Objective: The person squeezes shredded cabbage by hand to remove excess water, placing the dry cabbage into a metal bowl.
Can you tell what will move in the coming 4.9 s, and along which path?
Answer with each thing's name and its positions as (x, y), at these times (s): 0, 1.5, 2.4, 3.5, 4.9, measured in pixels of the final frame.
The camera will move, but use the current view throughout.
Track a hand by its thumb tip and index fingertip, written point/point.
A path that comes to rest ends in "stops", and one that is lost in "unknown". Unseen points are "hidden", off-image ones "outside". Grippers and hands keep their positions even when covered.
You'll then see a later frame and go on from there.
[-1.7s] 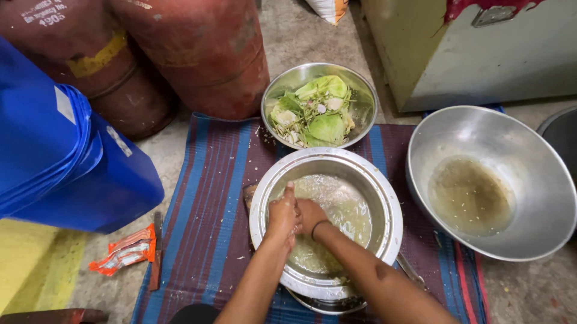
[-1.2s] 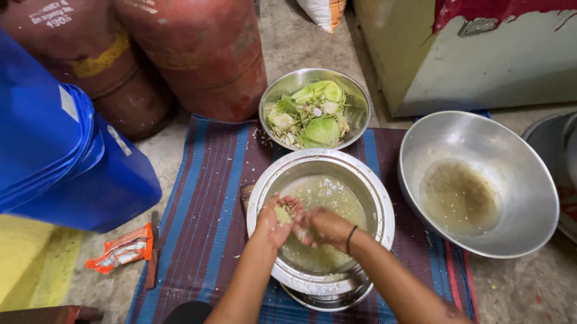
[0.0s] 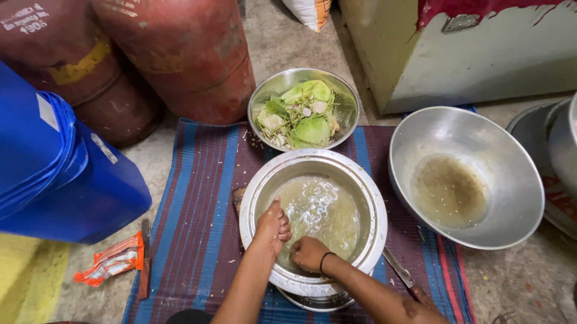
left hand: (276, 197)/(278, 215) (276, 196)/(276, 214) (286, 201)/(290, 206) (286, 198)/(276, 215) (280, 193)/(272, 211)
right hand: (293, 255)/(296, 256) (302, 258)/(305, 258) (309, 208)/(305, 202) (340, 209)/(337, 204) (299, 231)/(305, 229)

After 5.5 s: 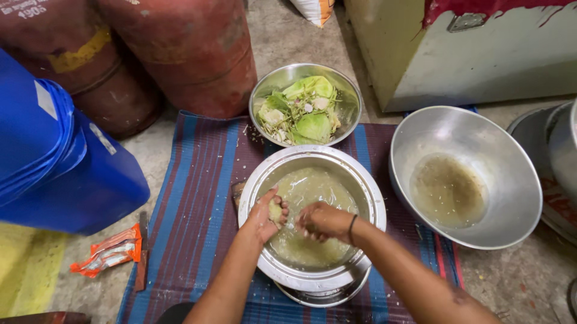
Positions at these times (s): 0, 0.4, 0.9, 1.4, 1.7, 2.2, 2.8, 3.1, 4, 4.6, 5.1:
clump of shredded cabbage: (275, 211) (287, 218) (287, 217) (286, 217) (286, 216) hidden hidden hidden hidden (280, 215) (293, 220)
left hand: (275, 188)/(276, 202) (292, 197)/(302, 199) (278, 186)/(279, 206) (273, 190)/(276, 209) (279, 193)/(293, 199) (274, 193)/(276, 208) (271, 168)/(273, 189) (270, 178)/(271, 196) (269, 189)/(269, 205) (271, 191)/(284, 196) (291, 198)/(303, 200)
right hand: (302, 225)/(300, 231) (294, 220)/(295, 212) (315, 228)/(320, 226) (299, 241)/(296, 248) (304, 189)/(305, 197) (326, 194)/(327, 186) (270, 239)/(270, 236) (284, 239)/(279, 249) (309, 251)/(313, 250) (313, 194)/(307, 199) (308, 201)/(304, 194)

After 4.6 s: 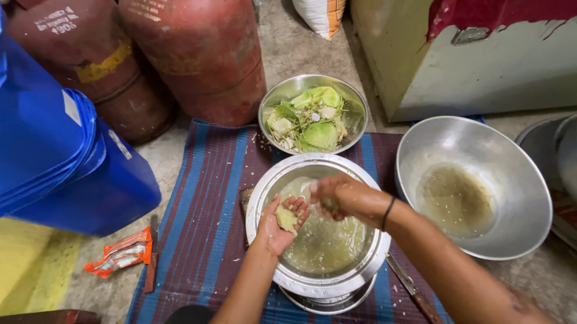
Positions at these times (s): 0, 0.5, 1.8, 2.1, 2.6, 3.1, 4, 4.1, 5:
clump of shredded cabbage: (286, 219) (299, 224) hidden hidden hidden hidden (342, 222) (341, 218) hidden
left hand: (278, 195)/(291, 199) (297, 202)/(309, 204) (293, 191)/(304, 210) (307, 185)/(331, 202) (306, 211)/(317, 220) (294, 235)/(292, 235) (298, 234)/(295, 237) stops
right hand: (318, 198)/(313, 203) (313, 204)/(310, 197) (347, 192)/(337, 201) (329, 211)/(329, 205) (345, 177)/(350, 202) (316, 133)/(336, 167) (343, 202)/(333, 201) (341, 198)/(334, 205) (310, 70)/(354, 123)

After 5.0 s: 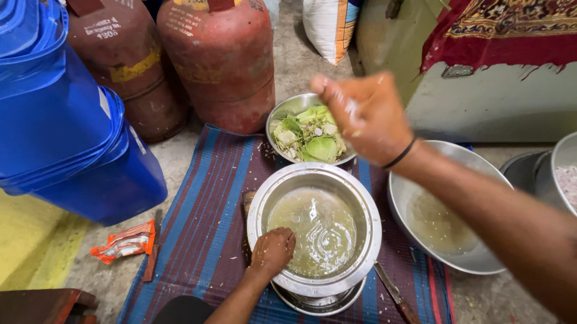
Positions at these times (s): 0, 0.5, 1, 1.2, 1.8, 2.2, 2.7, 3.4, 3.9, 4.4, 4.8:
left hand: (292, 236)/(289, 239) (290, 232)/(286, 238) (290, 236)/(286, 240) (287, 237)/(283, 243) (299, 234)/(294, 237) (295, 230)/(294, 225) (312, 226)/(312, 215) (291, 240)/(290, 239) (276, 210)/(280, 210) stops
right hand: (318, 85)/(347, 128) (312, 190)/(322, 200) (321, 173)/(336, 185) (334, 192)/(342, 207) (511, 161)/(498, 161) (331, 214)/(328, 206) (318, 224)/(319, 216) (288, 255)/(290, 254) (311, 218)/(309, 219) (281, 213)/(285, 208) (280, 255)/(281, 258)

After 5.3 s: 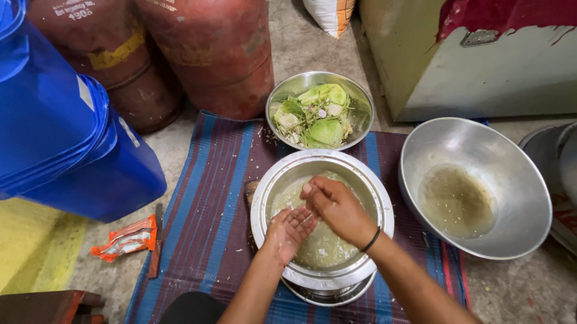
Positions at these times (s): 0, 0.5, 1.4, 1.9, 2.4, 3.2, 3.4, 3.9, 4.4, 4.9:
clump of shredded cabbage: hidden hidden (287, 222) (290, 229) (294, 227) (300, 225) hidden hidden hidden hidden
left hand: (289, 208)/(302, 210) (288, 211)/(288, 222) (283, 204)/(291, 210) (294, 209)/(302, 210) (290, 207)/(289, 218) (298, 207)/(304, 210) (300, 214)/(309, 215) (305, 212)/(301, 228) (304, 232)/(301, 236) (308, 231)/(303, 237)
right hand: (309, 194)/(308, 203) (328, 198)/(330, 190) (305, 233)/(305, 239) (302, 219)/(301, 214) (324, 236)/(325, 233) (308, 205)/(313, 209) (301, 232)/(299, 215) (329, 201)/(327, 193) (290, 185)/(289, 172) (266, 199)/(259, 183)

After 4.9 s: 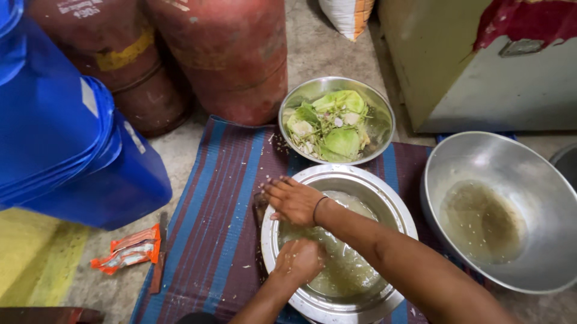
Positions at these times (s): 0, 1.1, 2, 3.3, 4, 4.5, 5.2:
wide-rimmed steel pot: (339, 245) (332, 230) (334, 232) (332, 236) stops
left hand: (324, 252)/(318, 256) (316, 230)/(307, 246) (306, 192)/(295, 205) (288, 204)/(284, 228) (308, 224)/(311, 229) (295, 214)/(294, 227) (304, 215)/(311, 219)
right hand: (281, 214)/(273, 196) (373, 231)/(370, 196) (258, 304)/(277, 255) (310, 260)/(308, 266) (329, 217)/(325, 213) (323, 260)/(325, 257) (332, 206)/(333, 216)

